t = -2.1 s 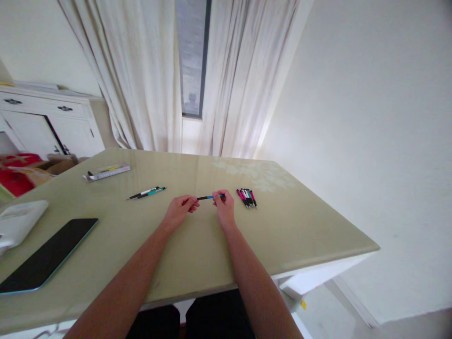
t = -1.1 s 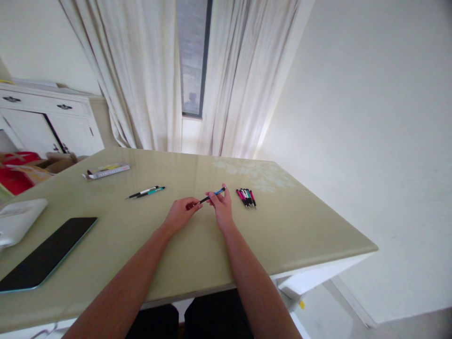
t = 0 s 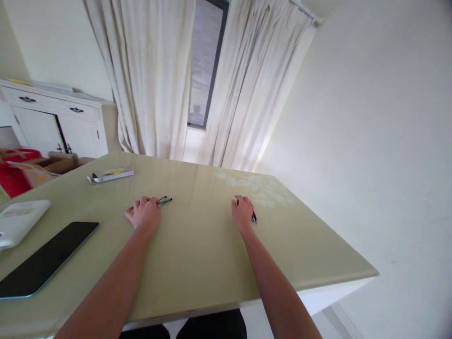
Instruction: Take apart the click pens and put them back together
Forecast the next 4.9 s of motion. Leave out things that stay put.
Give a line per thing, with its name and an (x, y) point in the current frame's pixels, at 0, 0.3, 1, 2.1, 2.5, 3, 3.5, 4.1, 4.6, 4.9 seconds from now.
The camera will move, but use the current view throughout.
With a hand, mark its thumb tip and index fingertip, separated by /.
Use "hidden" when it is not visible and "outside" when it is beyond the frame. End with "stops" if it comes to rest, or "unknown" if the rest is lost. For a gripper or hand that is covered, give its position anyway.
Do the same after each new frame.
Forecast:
green click pen (upper barrel): (165, 202) (194, 207) (205, 210) (205, 209) (205, 209) (204, 210) (204, 211) (208, 209) (217, 205) (217, 212)
black pen grip section: (175, 206) (182, 207) (194, 207) (194, 206) (193, 206) (194, 208) (193, 209) (184, 210) (184, 210) (186, 214)
left hand: (157, 204)/(159, 204) (184, 207)/(187, 207) (189, 207)/(188, 207) (189, 200)/(184, 209) (186, 198)/(183, 210) (191, 202)/(186, 211) (193, 205)/(191, 208) (188, 211)/(190, 212) (190, 208)/(188, 212) (196, 212)/(190, 219)
right hand: (235, 200)/(235, 196) (191, 210)/(191, 201) (203, 207)/(199, 212) (204, 208)/(201, 211) (204, 208)/(200, 211) (203, 208)/(201, 212) (202, 209)/(199, 211) (206, 207)/(204, 210) (216, 204)/(214, 206) (215, 206)/(216, 209)

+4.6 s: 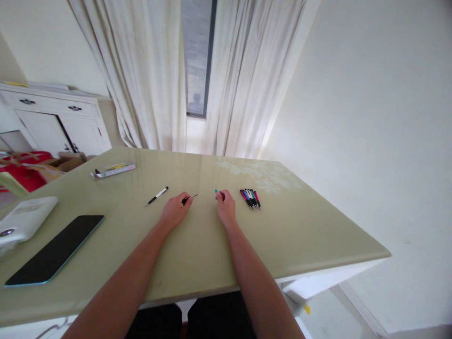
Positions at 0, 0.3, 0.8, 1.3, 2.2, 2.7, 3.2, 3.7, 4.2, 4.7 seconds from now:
green click pen (upper barrel): (219, 194) (219, 200) (220, 203) (220, 203) hidden hidden (225, 198) stops
black pen grip section: (186, 200) (189, 203) (185, 201) (186, 201) (188, 203) (187, 201) (187, 201) (191, 204) (195, 204) (198, 206)
thin pen ink refill: (194, 196) (201, 200) (213, 194) (217, 197) (217, 198) (209, 199) (206, 198) stops
left hand: (192, 197)/(191, 202) (198, 201)/(193, 208) (194, 198)/(191, 206) (192, 198)/(191, 204) (194, 200)/(192, 206) (195, 199)/(191, 201) (193, 199)/(192, 201) (196, 202)/(196, 204) (197, 205)/(199, 204) (199, 208)/(199, 209)
right hand: (218, 193)/(216, 195) (218, 195)/(219, 198) (222, 193)/(220, 197) (224, 195)/(225, 197) (222, 201)/(222, 202) (210, 202)/(214, 204) (227, 200)/(226, 200) (205, 199)/(204, 201) (200, 204)/(197, 207) (202, 207)/(197, 209)

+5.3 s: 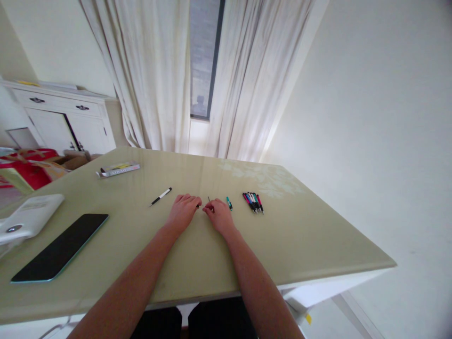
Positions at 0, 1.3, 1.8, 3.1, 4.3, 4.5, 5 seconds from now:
black pen grip section: (198, 206) (197, 208) (200, 203) (219, 201) hidden hidden hidden
thin pen ink refill: (209, 201) (209, 201) (209, 201) (209, 201) hidden hidden (196, 200)
left hand: (199, 206)/(200, 208) (203, 207)/(201, 207) (200, 195)/(197, 195) (171, 199)/(168, 193) (205, 212)/(208, 216) (202, 210)/(204, 214) (194, 190)/(194, 190)
right hand: (205, 208)/(205, 210) (215, 203)/(216, 205) (206, 205)/(205, 208) (225, 200)/(226, 202) (216, 201)/(217, 202) (219, 198)/(218, 200) (210, 202)/(206, 203)

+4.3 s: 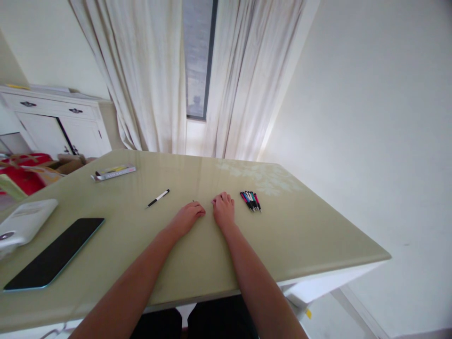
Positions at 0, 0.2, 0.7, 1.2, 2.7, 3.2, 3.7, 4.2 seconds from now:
left hand: (203, 212)/(205, 216) (199, 210)/(201, 214) (190, 190)/(190, 190) (191, 190)/(190, 192) (190, 189)/(188, 191) (188, 189)/(187, 190) (199, 195)/(197, 196) (193, 193)/(193, 194)
right hand: (213, 201)/(214, 201) (217, 198)/(216, 199) (207, 202)/(203, 203) (205, 203)/(204, 203) (206, 204)/(204, 203) (207, 202)/(206, 203) (205, 203)/(205, 202) (211, 198)/(214, 196)

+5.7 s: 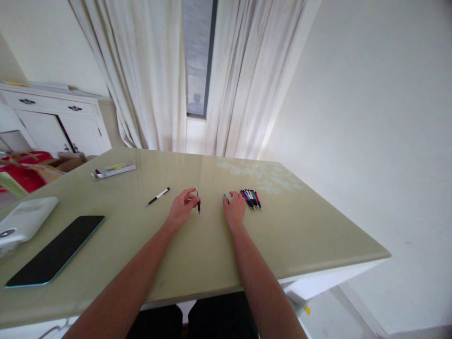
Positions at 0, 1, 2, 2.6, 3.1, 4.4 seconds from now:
green click pen (upper barrel): (227, 199) (210, 197) (209, 200) stops
black pen grip section: (198, 207) (189, 202) (187, 202) (187, 201) (188, 201) (190, 203)
left hand: (201, 197)/(198, 190) (198, 198)/(199, 200) stops
right hand: (225, 196)/(227, 194) (212, 197)/(210, 196) (209, 201)/(209, 199) (208, 201)/(209, 198) (207, 202)/(208, 199) (206, 203)/(206, 201)

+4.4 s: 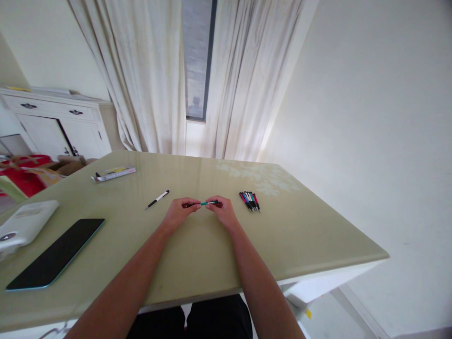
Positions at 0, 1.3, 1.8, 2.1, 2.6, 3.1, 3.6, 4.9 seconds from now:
green click pen (upper barrel): (208, 203) (206, 202) (209, 201) (209, 200) (210, 200) (211, 199) (215, 197) (217, 194)
black pen grip section: (190, 205) (192, 204) (198, 202) (199, 201) (200, 201) (200, 199) stops
left hand: (201, 206)/(200, 203) (201, 204)/(198, 200) (198, 198)/(197, 199) (199, 200)/(196, 198) (196, 197)/(196, 200) (197, 198)/(195, 197) (199, 199)/(198, 199) (201, 204)/(200, 205)
right hand: (205, 205)/(206, 203) (206, 204)/(205, 203) (208, 202)/(207, 201) (208, 201)/(208, 201) (209, 200)/(209, 199) (210, 199)/(209, 199) (211, 198)/(215, 194) (213, 197)/(215, 185)

